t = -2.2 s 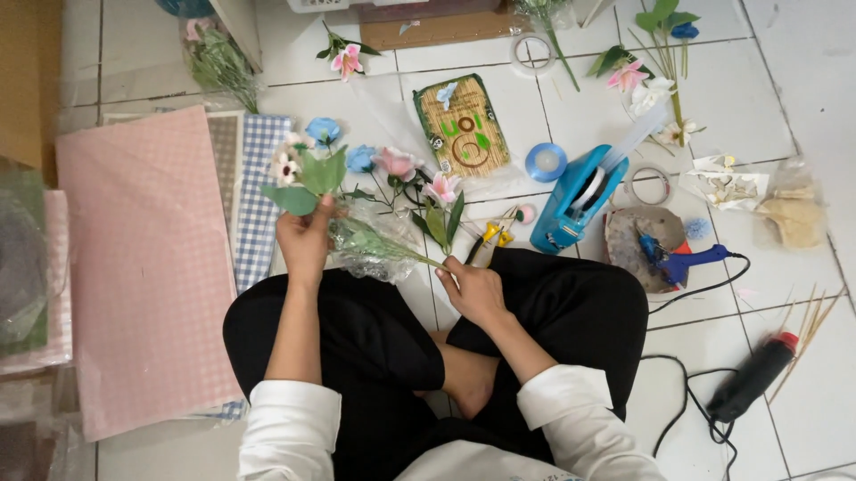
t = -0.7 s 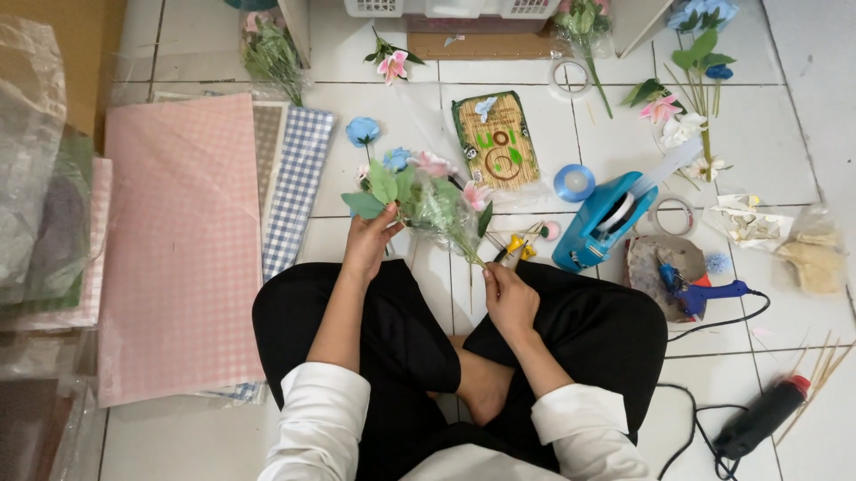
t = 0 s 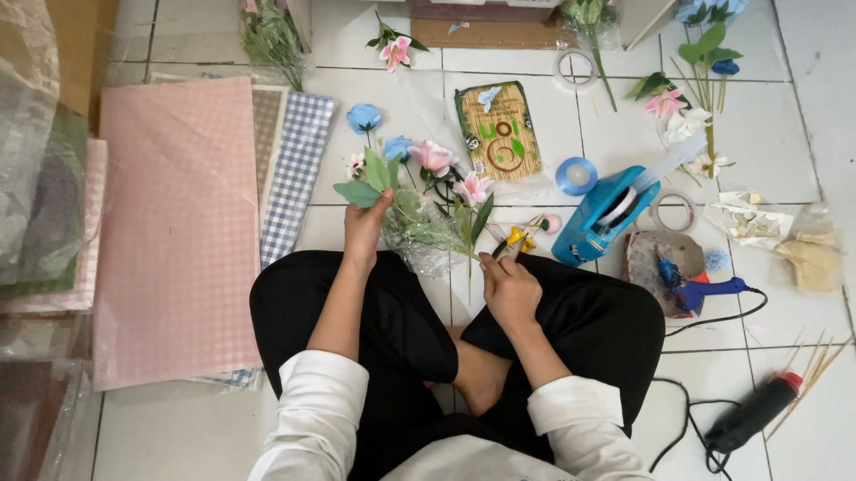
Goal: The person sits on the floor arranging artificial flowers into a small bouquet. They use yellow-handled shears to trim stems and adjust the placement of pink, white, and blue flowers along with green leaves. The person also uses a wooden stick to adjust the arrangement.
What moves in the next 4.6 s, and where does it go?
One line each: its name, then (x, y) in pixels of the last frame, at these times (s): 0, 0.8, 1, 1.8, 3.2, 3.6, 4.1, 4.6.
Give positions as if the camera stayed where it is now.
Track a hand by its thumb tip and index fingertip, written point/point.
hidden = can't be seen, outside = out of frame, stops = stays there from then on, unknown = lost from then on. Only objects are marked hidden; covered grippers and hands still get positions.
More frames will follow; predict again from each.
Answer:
plastic-wrapped flower bunch: (427, 227) (459, 219) (425, 215) (418, 215) (440, 179) (441, 175) (457, 176) (452, 177)
leafy sprig with white flowers: (369, 179) (415, 194) (362, 165) (310, 196) (419, 189) (426, 195) (403, 178) (394, 192)
left hand: (397, 187)/(387, 180) (436, 221)/(434, 206) (382, 185)/(388, 177) (346, 198)/(342, 188) (422, 204)/(430, 202) (430, 216)/(436, 214) (396, 197)/(405, 204) (422, 205)/(412, 213)
right hand: (484, 263)/(482, 257) (496, 259)/(485, 265) (486, 259)/(476, 267) (496, 260)/(484, 267) (484, 264)/(471, 275) (479, 266)/(466, 273) (491, 260)/(478, 272) (479, 262)/(478, 288)

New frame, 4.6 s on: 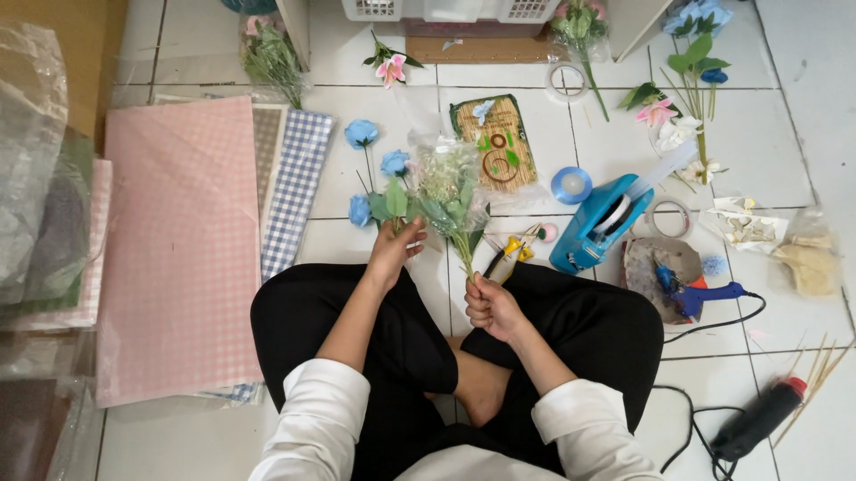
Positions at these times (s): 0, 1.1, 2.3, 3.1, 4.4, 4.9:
plastic-wrapped flower bunch: (448, 187) (608, 58) hidden hidden hidden hidden
leafy sprig with white flowers: (392, 203) (436, 200) (477, 261) (481, 266) (472, 261) (487, 273)
left hand: (419, 215)/(410, 223) (442, 225)/(443, 224) (477, 285)/(472, 283) (481, 288)/(476, 284) (466, 280)/(465, 280) (483, 293)/(479, 289)
right hand: (477, 270)/(476, 295) (604, 145)/(624, 148) (483, 291)/(483, 293) (479, 296)/(481, 296) (480, 299)/(477, 279) (497, 287)/(495, 290)

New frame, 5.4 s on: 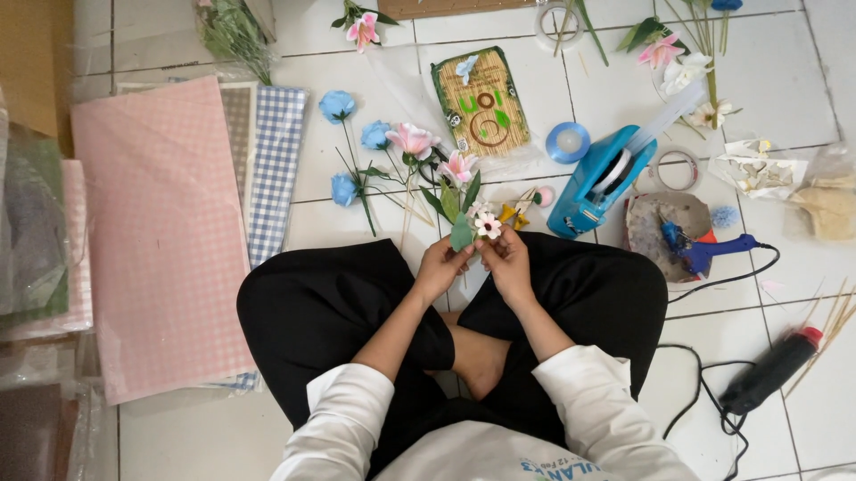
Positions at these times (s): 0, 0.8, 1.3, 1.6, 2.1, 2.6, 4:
leafy sprig with white flowers: (472, 226) (466, 222) (462, 221) (445, 219) (444, 215) (429, 212) (447, 216)
small white daisy: (488, 226) (483, 241) (464, 257) (450, 256) (445, 255) (436, 249) (442, 222)
yellow-handled shears: (512, 215) (512, 215) (512, 215) (512, 215) (505, 216) (500, 216) (470, 271)
left hand: (474, 246)/(473, 246) (463, 239)/(463, 241) (465, 234)/(467, 234) (449, 231)/(449, 235) (449, 225)/(448, 224) (428, 222)/(432, 214) (434, 226)/(434, 235)
right hand: (477, 241)/(483, 242) (472, 247)/(477, 246) (468, 258)/(461, 247) (479, 243)/(476, 238) (498, 217)/(516, 222) (496, 226)/(502, 238) (509, 286)/(503, 287)

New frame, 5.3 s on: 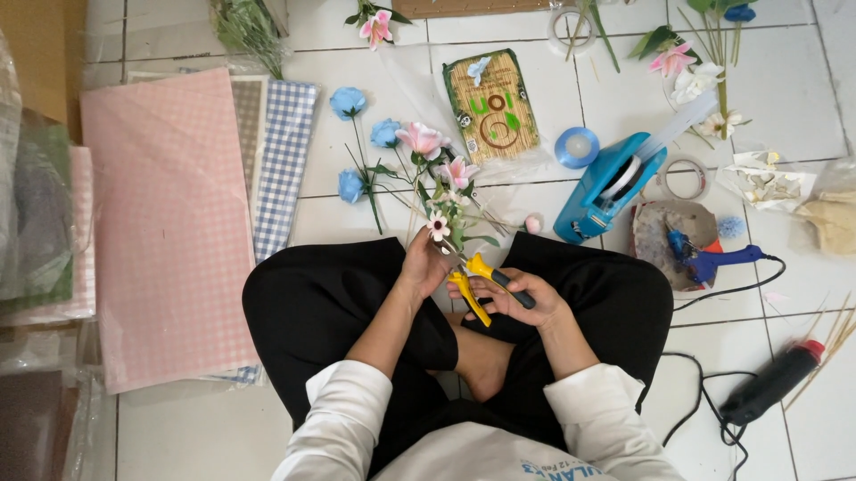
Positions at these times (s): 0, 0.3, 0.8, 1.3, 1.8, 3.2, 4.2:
small white daisy: (437, 226) (440, 223) (445, 223) (440, 235) (430, 253) (444, 234) (462, 256)
yellow-handled shears: (472, 275) (476, 270) (476, 269) (472, 275) (474, 277) (477, 265) (484, 257)
left hand: (437, 217)/(453, 221) (440, 218)/(459, 219) (441, 218)/(462, 223) (436, 230)/(448, 227) (439, 243)/(438, 239) (444, 227)/(461, 228) (466, 248)/(460, 238)
right hand: (512, 289)/(509, 290) (517, 284)/(513, 286) (516, 285)/(512, 288) (511, 293)/(509, 293) (511, 296)/(509, 292) (513, 280)/(509, 282) (505, 274)/(489, 261)

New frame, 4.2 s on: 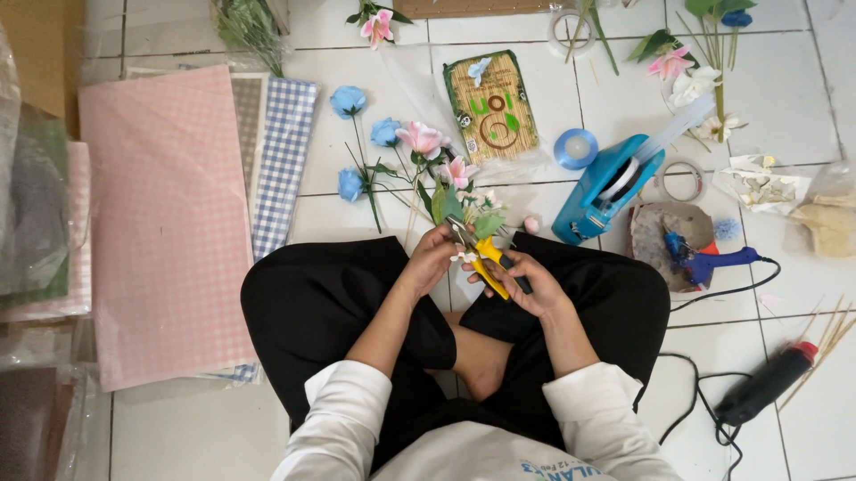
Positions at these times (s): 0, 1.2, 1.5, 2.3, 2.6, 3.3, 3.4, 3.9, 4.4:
small white daisy: (463, 257) (451, 241) (452, 232) (450, 237) (448, 237) (417, 221) (413, 220) (413, 219) (420, 216)
yellow-handled shears: (486, 258) (482, 255) (483, 248) (482, 253) (478, 250) (493, 237) (503, 230) (509, 225) (457, 271)
left hand: (467, 249)/(461, 239) (473, 237)/(468, 224) (471, 238)/(462, 226) (460, 234)/(461, 239) (460, 236)/(461, 240) (428, 217)/(432, 218) (423, 213)/(427, 212) (411, 217)/(408, 206) (422, 219)/(411, 205)
right hand: (506, 276)/(490, 262) (473, 262)/(474, 274) (480, 256)/(480, 258) (484, 252)/(484, 269) (493, 247)/(485, 241) (486, 254)/(507, 223) (495, 255)/(517, 224) (502, 259)/(516, 215) (477, 289)/(457, 256)

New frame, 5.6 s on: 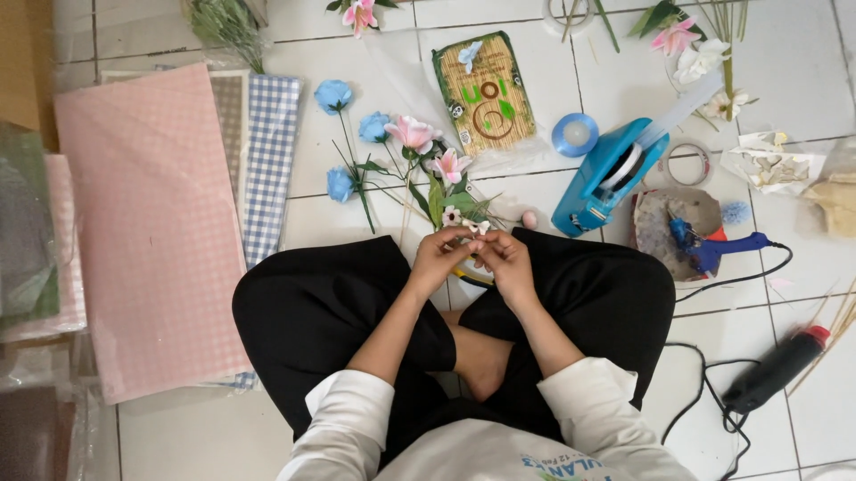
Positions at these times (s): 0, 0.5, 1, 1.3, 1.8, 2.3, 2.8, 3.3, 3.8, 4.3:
small white daisy: (477, 230) (465, 225) (456, 210) (457, 207) (449, 206) (456, 208) (449, 192) (418, 196) (439, 218) (458, 236)
thin wooden stick: hidden hidden hidden hidden hidden (509, 148) (513, 140) (514, 163) (513, 249) (506, 309)
left hand: (480, 244)/(479, 233) (472, 239)/(471, 238) (454, 223)/(456, 217) (454, 215)/(457, 210) (455, 209)/(460, 206) (457, 214)/(461, 210) (447, 205)/(450, 201) (415, 204)/(422, 203) (430, 227)/(438, 224) (447, 235)/(454, 235)
right hand: (478, 244)/(477, 241) (474, 247)/(471, 247) (503, 198)/(500, 191) (520, 166)/(518, 165) (516, 153)/(520, 141) (510, 159)/(511, 151) (521, 159)/(516, 155) (563, 184)/(554, 190) (549, 227)/(556, 231) (468, 234)/(470, 234)

